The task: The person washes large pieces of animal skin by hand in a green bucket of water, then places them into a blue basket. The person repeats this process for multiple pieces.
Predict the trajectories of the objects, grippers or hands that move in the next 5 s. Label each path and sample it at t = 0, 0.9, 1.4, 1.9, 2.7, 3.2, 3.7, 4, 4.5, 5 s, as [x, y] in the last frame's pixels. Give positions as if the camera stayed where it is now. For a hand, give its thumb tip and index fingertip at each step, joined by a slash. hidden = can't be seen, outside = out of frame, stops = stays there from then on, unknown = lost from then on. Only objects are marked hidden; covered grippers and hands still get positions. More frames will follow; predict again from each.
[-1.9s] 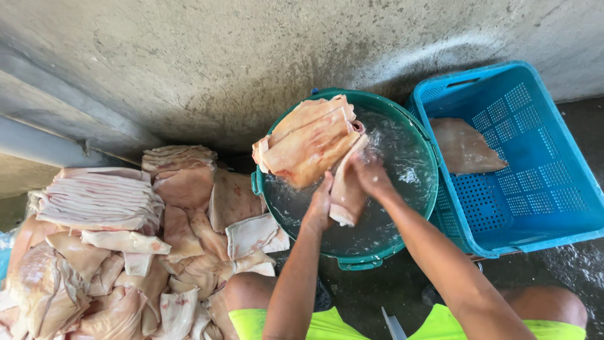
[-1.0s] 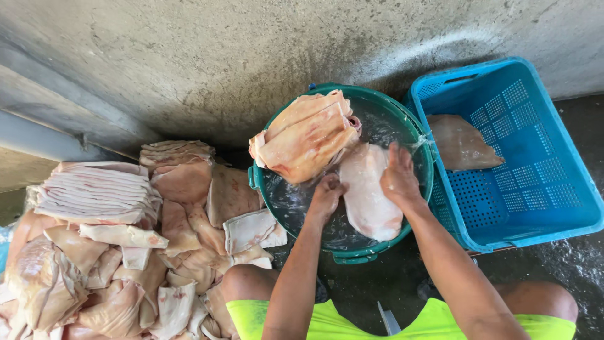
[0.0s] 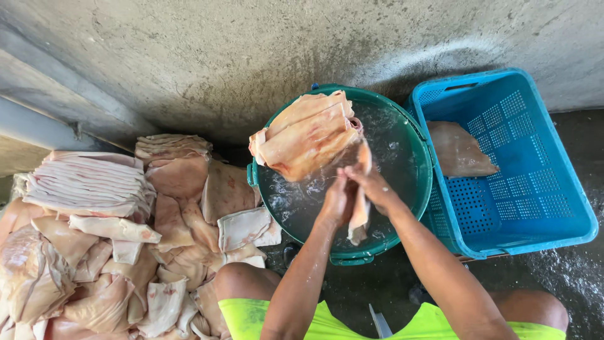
pale pink oblong skin piece: [361, 194] [323, 190] [323, 190] [323, 190] [323, 190] hidden hidden hidden hidden [329, 210]
tan skin piece with red marks: [308, 144] [304, 146] [308, 150] [306, 155] [342, 182] [358, 171] [340, 171] [335, 169] [331, 169] [319, 157]
folded bundle of skins: [301, 123] [300, 115] [303, 117] [306, 120] [310, 130] [303, 130] stops
left hand: [339, 169]/[361, 167] [286, 131]/[297, 113] [308, 121]/[303, 97] [315, 132]/[293, 99] [317, 124]/[298, 88] [340, 174]/[312, 170] [322, 172]/[320, 163] [319, 170]/[319, 163] [323, 171]/[311, 160] [296, 161]/[292, 151]
right hand: [353, 169]/[352, 172] [318, 152]/[323, 110] [322, 140]/[319, 125] [322, 144]/[321, 131] [360, 187]/[359, 168] [381, 135]/[385, 137] [346, 155]/[351, 136] [347, 162]/[344, 166] [360, 158]/[367, 150] [353, 191]/[335, 181]

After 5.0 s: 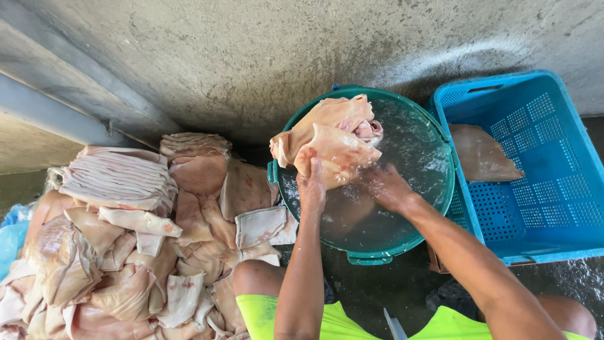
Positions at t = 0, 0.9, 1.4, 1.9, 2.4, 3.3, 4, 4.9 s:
pale pink oblong skin piece: [351, 208] [361, 146] [360, 165] [364, 177] [385, 160] [530, 132] [475, 155] [482, 152]
tan skin piece with red marks: [338, 156] [353, 184] [344, 183] [361, 186] [382, 168] [541, 133] [483, 152] hidden
left hand: [315, 159]/[312, 150] [316, 179]/[330, 169] [352, 181]/[348, 179] [350, 182]/[338, 176] [376, 175]/[358, 156] [546, 123]/[534, 100] [462, 155]/[462, 121] [477, 128]/[485, 100]
right hand: [372, 190]/[354, 179] [401, 172]/[391, 158] [356, 178]/[370, 153] [384, 171]/[386, 157] [422, 167]/[433, 157] [562, 159]/[577, 155] [487, 161]/[488, 158] [486, 123]/[485, 115]

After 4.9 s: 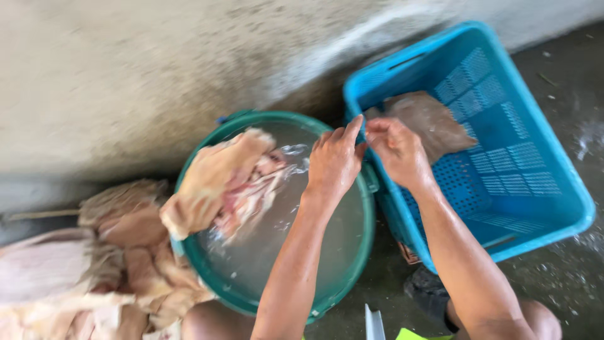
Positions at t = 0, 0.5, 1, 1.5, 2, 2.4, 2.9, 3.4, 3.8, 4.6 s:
folded bundle of skins: [225, 184] [221, 181] [227, 172] [226, 165] [217, 166] [217, 173] [205, 179] [199, 186] [192, 192] [187, 205]
pink skin piece with white edge: hidden hidden hidden hidden [225, 264] [207, 303] [191, 296] stops
left hand: [362, 149]/[360, 116] [227, 219]/[216, 206] [230, 226]/[230, 198] [234, 218]/[226, 191] [228, 212]/[219, 190] [281, 266]/[272, 235] [255, 235]/[254, 225] [261, 236]/[261, 225] [260, 244]/[264, 229] [258, 233]/[262, 220]
right hand: [373, 138]/[372, 127] [259, 191]/[254, 175] [271, 216]/[257, 192] [282, 203]/[275, 197] [301, 228]/[301, 229] [284, 242]/[282, 229] [276, 207]/[269, 185] [283, 203]/[273, 182] [292, 204]/[280, 189] [294, 208]/[290, 194]

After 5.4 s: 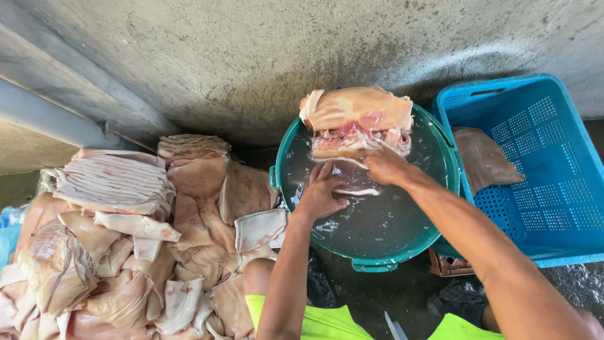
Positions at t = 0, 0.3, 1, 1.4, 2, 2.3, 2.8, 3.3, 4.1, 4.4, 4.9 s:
stack of squarish skin pieces: [347, 154] [359, 160] [378, 172] [378, 173] [384, 180] [379, 175] [375, 147] [371, 168] [376, 168] [368, 171] [376, 170]
left hand: [342, 202]/[343, 185] [336, 172]/[323, 162] [363, 184]/[337, 175] [365, 180]/[347, 172] [363, 203]/[338, 173] [357, 204]/[334, 170] [353, 185]/[319, 171] [358, 172]/[315, 157] [331, 166]/[336, 165] [332, 170]/[327, 164] [349, 178]/[346, 169]
right hand: [375, 171]/[373, 171] [384, 169]/[376, 161] [405, 153]/[389, 140] [400, 174]/[397, 160] [403, 158]/[410, 143] [396, 156]/[396, 145] [421, 137]/[414, 122] [394, 152]/[415, 137] [350, 176]/[364, 145] [363, 160]/[376, 138] [355, 189]/[351, 163]

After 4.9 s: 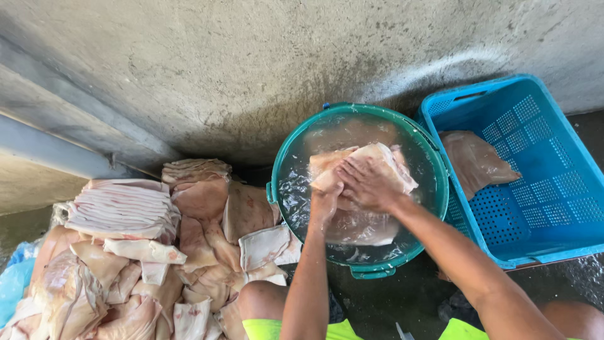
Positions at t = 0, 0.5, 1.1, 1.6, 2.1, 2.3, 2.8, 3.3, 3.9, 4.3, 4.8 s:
pink skin piece with white edge: [362, 229] [362, 229] [361, 232] [372, 197] [369, 168] [363, 171] [359, 170] [352, 174] [355, 167] [353, 166] [365, 178]
stack of squarish skin pieces: [363, 173] [359, 173] [365, 169] [337, 167] [328, 172] [324, 173] [355, 198] [355, 198] hidden hidden hidden
small pale skin scrap: hidden hidden hidden hidden hidden hidden [314, 159] [268, 170] hidden hidden hidden
left hand: [340, 182]/[336, 174] [355, 184]/[326, 163] [355, 188]/[325, 154] [327, 177]/[318, 169] [320, 182]/[319, 170] [329, 192]/[332, 185] [297, 172]/[291, 158] [261, 173]/[255, 160] [349, 182]/[334, 163] [344, 181]/[314, 166] [347, 194]/[329, 182]
right hand: [346, 193]/[340, 167] [383, 213]/[359, 179] [387, 240]/[379, 220] [381, 169]/[379, 161] [347, 177]/[351, 144] [357, 152]/[376, 125] [350, 169]/[354, 140] [358, 173]/[361, 148] [361, 159]/[370, 140] [346, 163]/[353, 146] [367, 150]/[369, 150]

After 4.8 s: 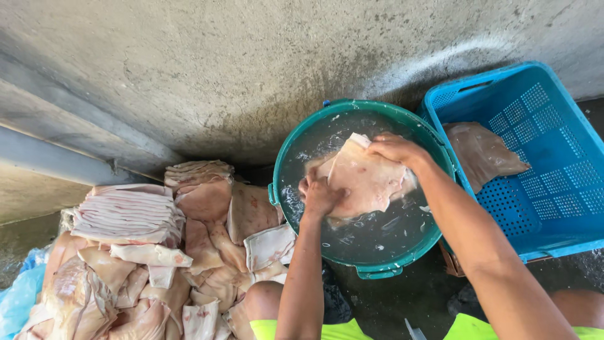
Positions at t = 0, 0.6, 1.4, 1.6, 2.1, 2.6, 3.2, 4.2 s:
pink skin piece with white edge: [363, 178] [320, 166] [314, 166] [316, 172] [318, 172] [331, 151] [327, 151] [358, 119]
stack of squarish skin pieces: hidden [369, 191] [377, 181] stops
orange-tan skin piece: hidden [370, 184] [371, 202] [392, 178] [354, 167] [344, 159] [343, 159] [397, 120]
left hand: [348, 193]/[330, 181] [306, 172]/[303, 163] [297, 176]/[297, 165] [311, 186]/[306, 172] [330, 175]/[322, 168] [326, 168]/[312, 155] [331, 172]/[320, 157] [357, 155]/[348, 135]
right hand: [366, 148]/[369, 147] [383, 167]/[384, 158] [376, 184]/[373, 177] [400, 146]/[397, 140] [386, 169]/[393, 154] [329, 164]/[323, 151] [337, 145]/[357, 130] [406, 143]/[423, 116]

